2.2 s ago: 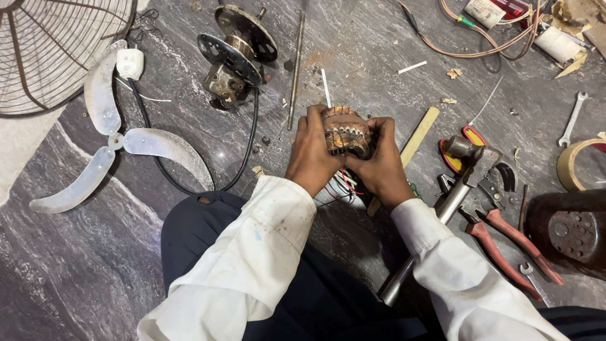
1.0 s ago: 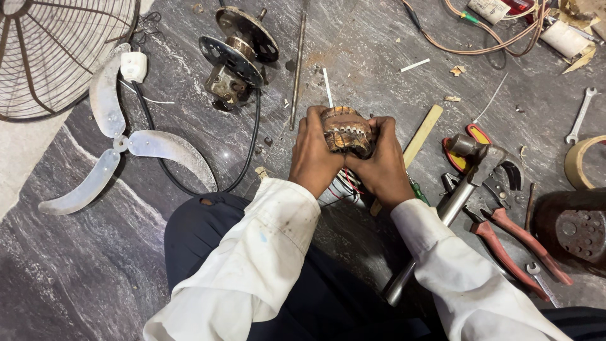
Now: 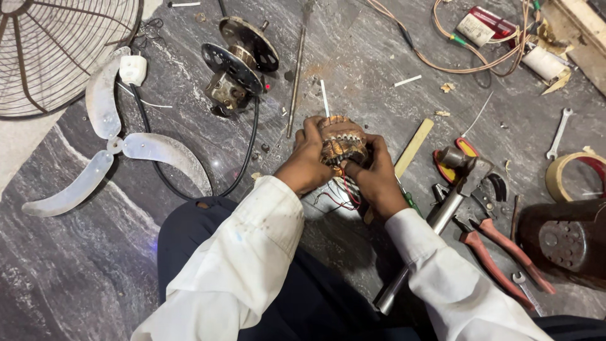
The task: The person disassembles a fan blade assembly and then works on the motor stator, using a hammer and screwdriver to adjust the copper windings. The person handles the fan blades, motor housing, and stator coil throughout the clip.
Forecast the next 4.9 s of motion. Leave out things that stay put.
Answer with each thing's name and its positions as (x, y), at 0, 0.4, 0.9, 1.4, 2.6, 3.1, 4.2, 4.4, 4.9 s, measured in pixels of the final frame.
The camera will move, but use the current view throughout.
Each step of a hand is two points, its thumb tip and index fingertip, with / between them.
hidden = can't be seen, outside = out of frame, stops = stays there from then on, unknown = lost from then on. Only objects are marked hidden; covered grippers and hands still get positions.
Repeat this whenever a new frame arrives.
left hand: (328, 175)/(318, 117) (327, 173)/(317, 119) (326, 173)/(317, 119) (331, 173)/(317, 119) (337, 169)/(315, 122) (344, 167)/(313, 127) (347, 168)/(312, 128) (339, 166)/(314, 130) (336, 164)/(313, 128)

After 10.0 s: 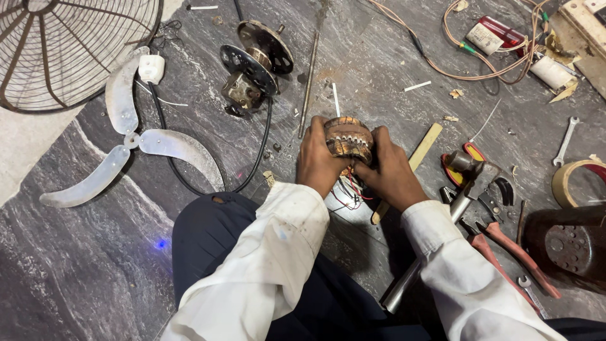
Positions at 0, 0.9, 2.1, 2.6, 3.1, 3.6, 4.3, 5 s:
motor stator with copper windings: (348, 141) (355, 138) (362, 135) (499, 152) (510, 218) (505, 210) (506, 212) (505, 221)
left hand: (351, 162)/(327, 122) (334, 163)/(328, 115) (359, 169)/(337, 123) (425, 175)/(426, 100) (460, 289)/(476, 141) (454, 278)/(468, 152) (451, 284)/(459, 150) (452, 296)/(470, 158)
right hand: (356, 165)/(374, 142) (356, 160)/(374, 139) (364, 158)/(383, 129) (533, 126)/(497, 94) (490, 188)/(519, 145) (500, 177)/(517, 143) (497, 180)/(510, 149) (507, 184)/(513, 148)

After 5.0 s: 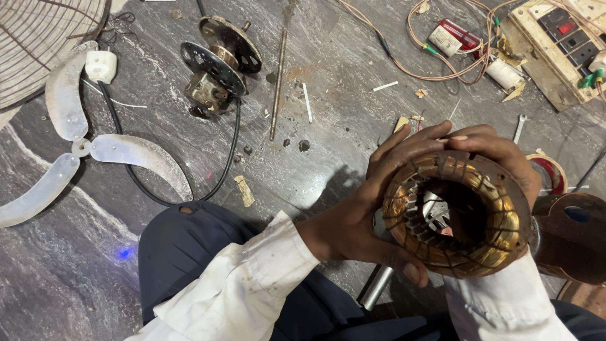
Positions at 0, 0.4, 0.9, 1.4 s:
right hand: (456, 179)/(458, 146) (454, 174)/(455, 148) (454, 177)/(455, 149) (442, 196)/(456, 154)

